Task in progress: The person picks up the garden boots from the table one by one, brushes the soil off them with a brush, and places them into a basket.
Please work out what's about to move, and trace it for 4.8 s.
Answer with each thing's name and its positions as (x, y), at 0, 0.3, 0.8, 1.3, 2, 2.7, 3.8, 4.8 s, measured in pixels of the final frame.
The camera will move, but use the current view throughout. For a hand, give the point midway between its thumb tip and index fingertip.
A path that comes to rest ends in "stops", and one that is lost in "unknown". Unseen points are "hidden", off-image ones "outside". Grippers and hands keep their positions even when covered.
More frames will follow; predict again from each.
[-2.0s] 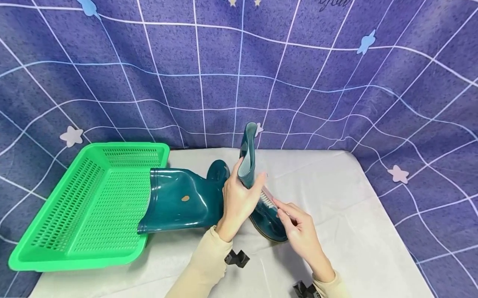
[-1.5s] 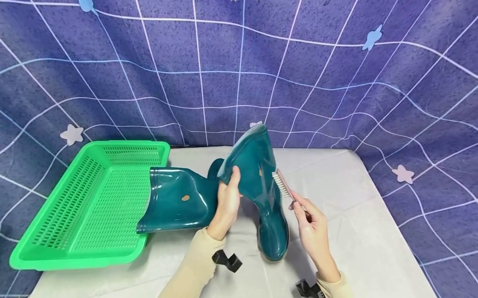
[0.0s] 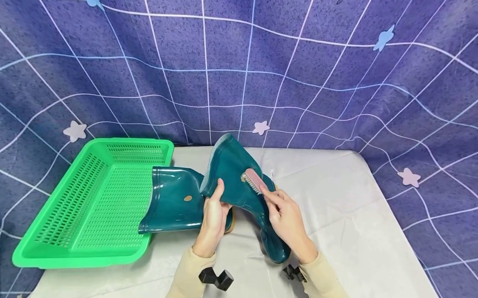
pink brush with white bristles: (256, 183) (253, 183) (257, 185) (261, 180) (261, 179) (261, 188) (276, 181) (281, 183)
right hand: (260, 193) (257, 193) (260, 194) (263, 189) (260, 192) (263, 196) (276, 189) (281, 192)

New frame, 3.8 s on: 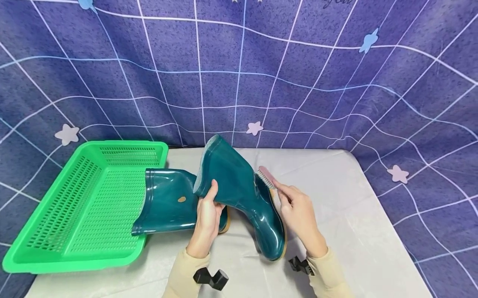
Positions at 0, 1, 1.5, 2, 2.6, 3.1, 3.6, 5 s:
pink brush with white bristles: (270, 180) (274, 182) (267, 184) (266, 185) (270, 188) (279, 184) (285, 186) (275, 179)
left hand: (213, 180) (214, 179) (214, 178) (213, 178) (214, 179) (215, 179) (214, 179) (232, 187)
right hand: (270, 188) (275, 191) (271, 192) (270, 194) (274, 195) (279, 193) (284, 191) (278, 185)

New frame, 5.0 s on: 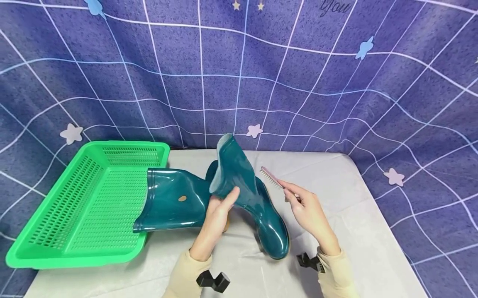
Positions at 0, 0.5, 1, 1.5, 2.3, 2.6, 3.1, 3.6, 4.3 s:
teal rubber garden boot: (252, 195) (272, 196) (273, 195) (276, 195) (272, 178) (270, 188) (264, 196) (263, 197) (253, 195)
pink brush with white bristles: (273, 180) (296, 183) (299, 189) (308, 180) (322, 166) (318, 167) (312, 167) (311, 167) (302, 170)
left hand: (232, 186) (243, 171) (267, 156) (277, 167) (258, 169) (257, 179) (254, 196) (251, 196) (239, 194)
right hand: (276, 186) (291, 184) (296, 187) (313, 188) (324, 173) (320, 173) (315, 174) (312, 175) (303, 176)

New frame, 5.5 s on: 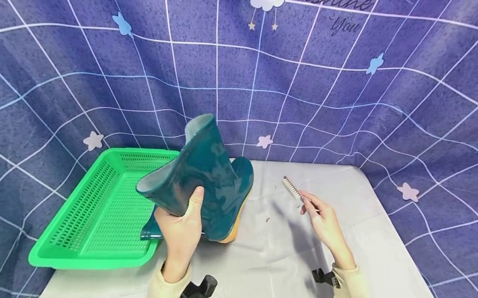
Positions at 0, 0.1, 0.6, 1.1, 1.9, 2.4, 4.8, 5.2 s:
teal rubber garden boot: (211, 189) (204, 185) (162, 174) (109, 172) (93, 172) (79, 179) (78, 208) (78, 210)
pink brush with white bristles: (294, 190) (292, 192) (290, 196) (294, 198) (294, 202) (294, 203) (288, 209) (291, 207)
left hand: (192, 184) (186, 181) (140, 174) (78, 174) (53, 168) (24, 178) (31, 212) (38, 225)
right hand: (296, 195) (294, 196) (292, 200) (296, 203) (296, 207) (296, 208) (290, 214) (292, 212)

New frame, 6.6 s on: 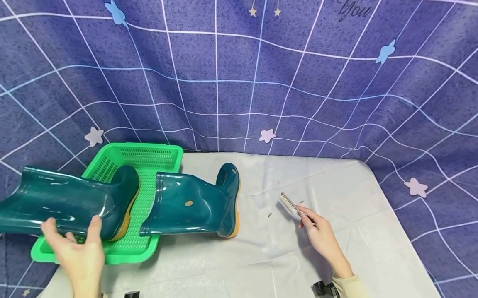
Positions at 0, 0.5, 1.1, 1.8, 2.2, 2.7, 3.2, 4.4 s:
teal rubber garden boot: (192, 205) (192, 205) (192, 205) (192, 202) (208, 196) (215, 193) stops
pink brush with white bristles: (291, 205) (292, 205) (289, 208) (288, 206) (276, 203) (244, 197) (234, 195) (233, 200)
left hand: (68, 217) (136, 211) (187, 230) (170, 206) (197, 203) (211, 200) (211, 203) (206, 205)
right hand: (293, 210) (294, 210) (292, 211) (289, 211) (278, 209) (249, 206) (238, 205) (240, 210)

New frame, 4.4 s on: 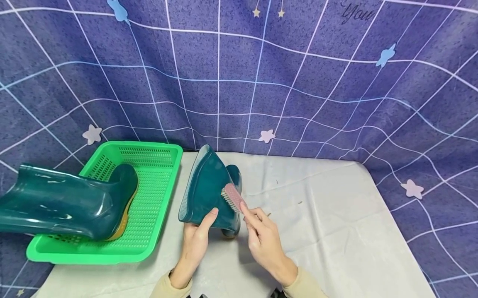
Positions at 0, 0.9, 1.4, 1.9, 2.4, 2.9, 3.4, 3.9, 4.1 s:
pink brush with white bristles: (234, 199) (234, 201) (240, 200) (239, 198) (239, 201) (238, 203) (241, 202) (249, 202) (241, 204)

